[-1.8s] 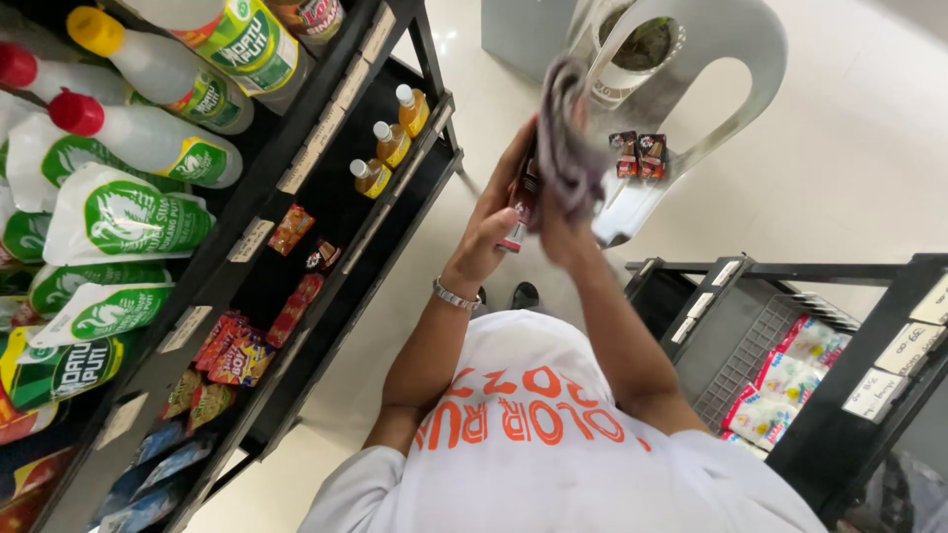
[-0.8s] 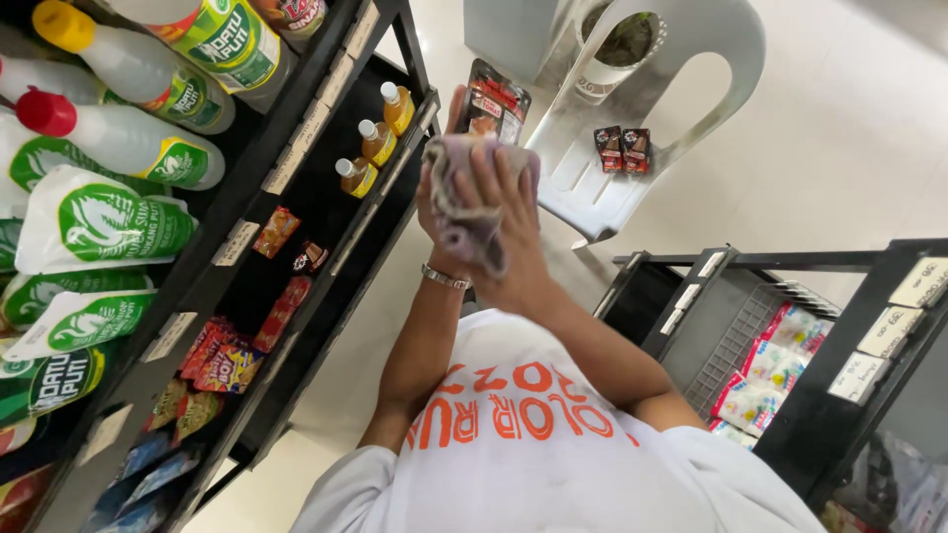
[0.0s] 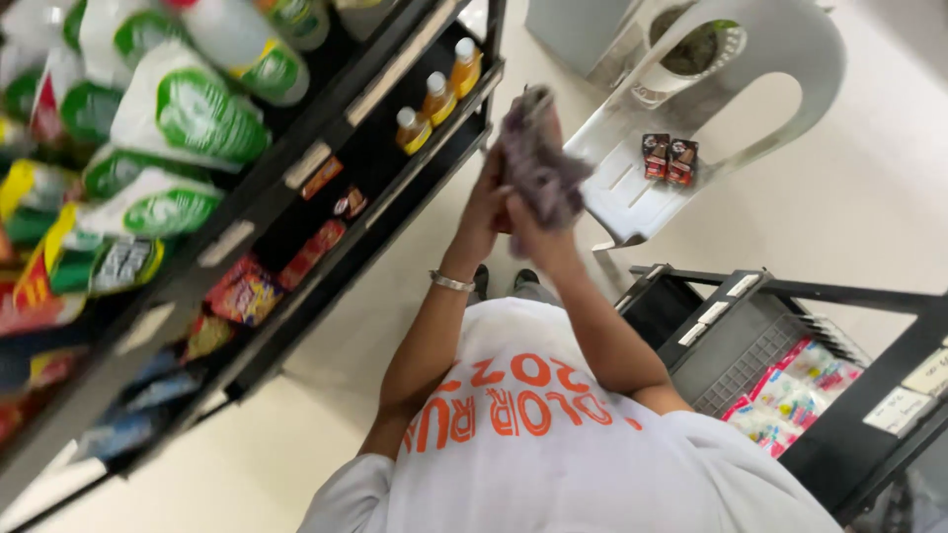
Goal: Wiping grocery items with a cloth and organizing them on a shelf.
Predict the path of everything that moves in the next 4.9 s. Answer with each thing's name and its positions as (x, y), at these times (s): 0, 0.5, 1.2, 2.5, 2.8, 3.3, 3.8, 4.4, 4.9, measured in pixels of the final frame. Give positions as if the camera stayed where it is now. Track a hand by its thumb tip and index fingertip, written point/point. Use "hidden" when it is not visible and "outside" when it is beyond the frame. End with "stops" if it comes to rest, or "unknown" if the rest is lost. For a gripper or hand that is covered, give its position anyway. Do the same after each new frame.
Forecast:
purple-grey cloth: (542, 163) (481, 144) (352, 98) (343, 64) (351, 68) (383, 78) (389, 84) (437, 83) (571, 100)
black and red sauce pouch: (511, 185) (429, 182) (297, 111) hidden hidden (316, 39) (337, 68) stops
left hand: (508, 187)/(498, 141) (431, 186)/(410, 170) (317, 122)/(302, 101) (294, 80)/(298, 73) (304, 71)/(304, 67) (309, 49)/(307, 41) (303, 62)/(292, 41) (420, 76)/(413, 47) (576, 86)/(564, 57)
right hand: (504, 202)/(512, 184) (458, 172)/(470, 122) (355, 108)/(342, 78) (330, 57)/(331, 44) (334, 57)/(341, 46) (375, 66)/(388, 60) (394, 69)/(390, 70) (427, 76)/(426, 82) (579, 91)/(571, 100)

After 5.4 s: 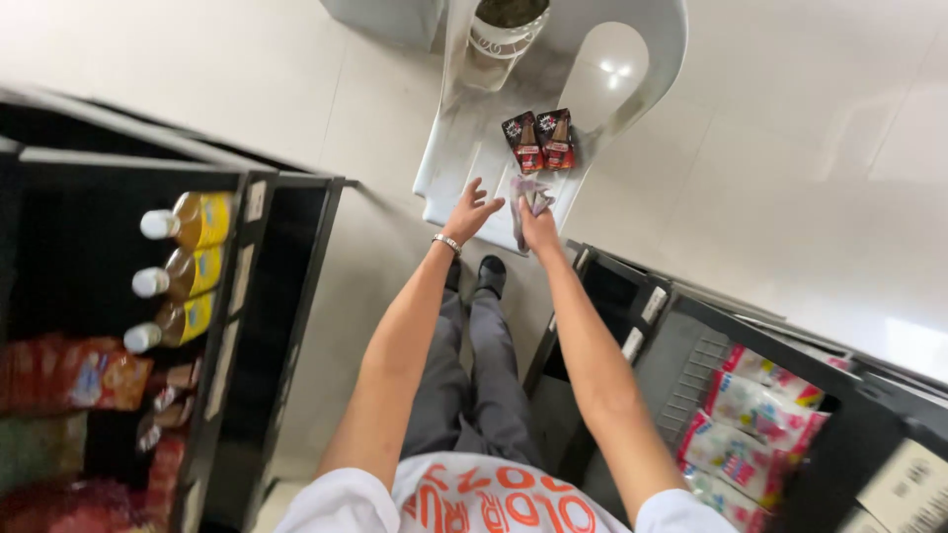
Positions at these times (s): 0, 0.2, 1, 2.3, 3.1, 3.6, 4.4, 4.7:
purple-grey cloth: (529, 204) (544, 190) (526, 176) outside outside outside outside outside
black and red sauce pouch: (523, 141) (523, 141) (501, 147) hidden hidden hidden outside hidden
left hand: (501, 203)/(476, 181) (496, 183)/(479, 176) (505, 164)/(502, 170) outside outside outside outside outside
right hand: (511, 201)/(525, 210) (532, 190)/(541, 194) (520, 161)/(522, 173) outside outside outside outside outside

